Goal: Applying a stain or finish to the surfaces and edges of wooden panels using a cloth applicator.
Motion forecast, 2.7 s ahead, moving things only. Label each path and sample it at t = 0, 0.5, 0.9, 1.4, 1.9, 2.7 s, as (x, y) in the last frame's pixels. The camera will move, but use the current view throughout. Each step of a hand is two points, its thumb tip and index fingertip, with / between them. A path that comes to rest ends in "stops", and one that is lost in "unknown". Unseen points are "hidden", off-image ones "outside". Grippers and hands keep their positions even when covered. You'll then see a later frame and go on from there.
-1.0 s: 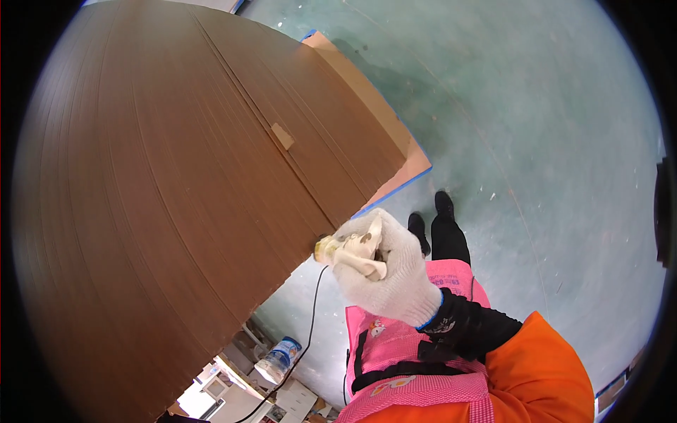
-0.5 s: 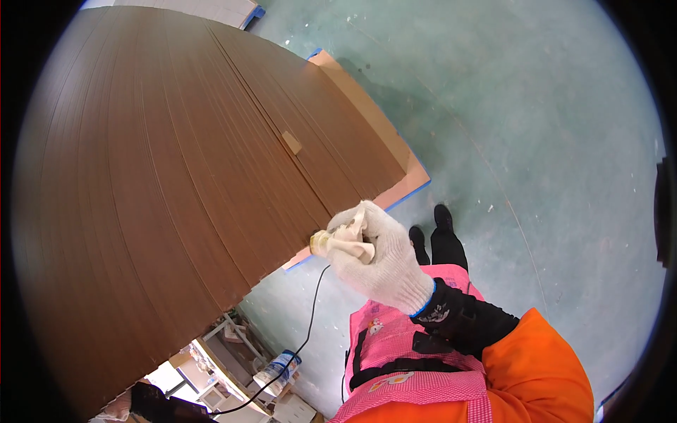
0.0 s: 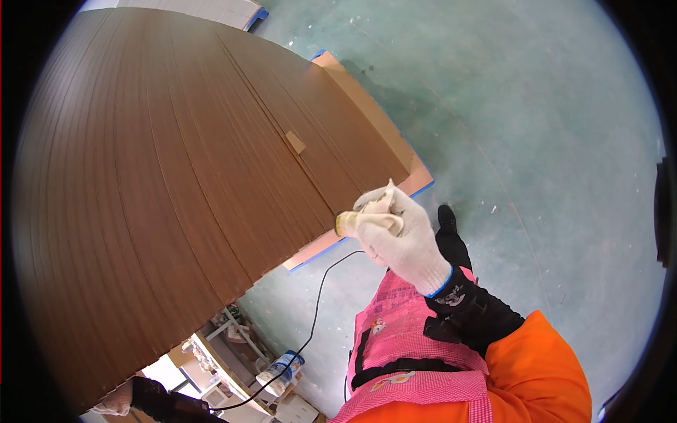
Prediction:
cream cloth stain applicator: (369, 219) (322, 253) (361, 224) (381, 214) (366, 211) (364, 211)
right hand: (358, 223)/(363, 214) (316, 263)/(332, 262) (348, 232)/(357, 222) (375, 231)/(377, 216) (354, 220)/(362, 199) (355, 213)/(366, 201)

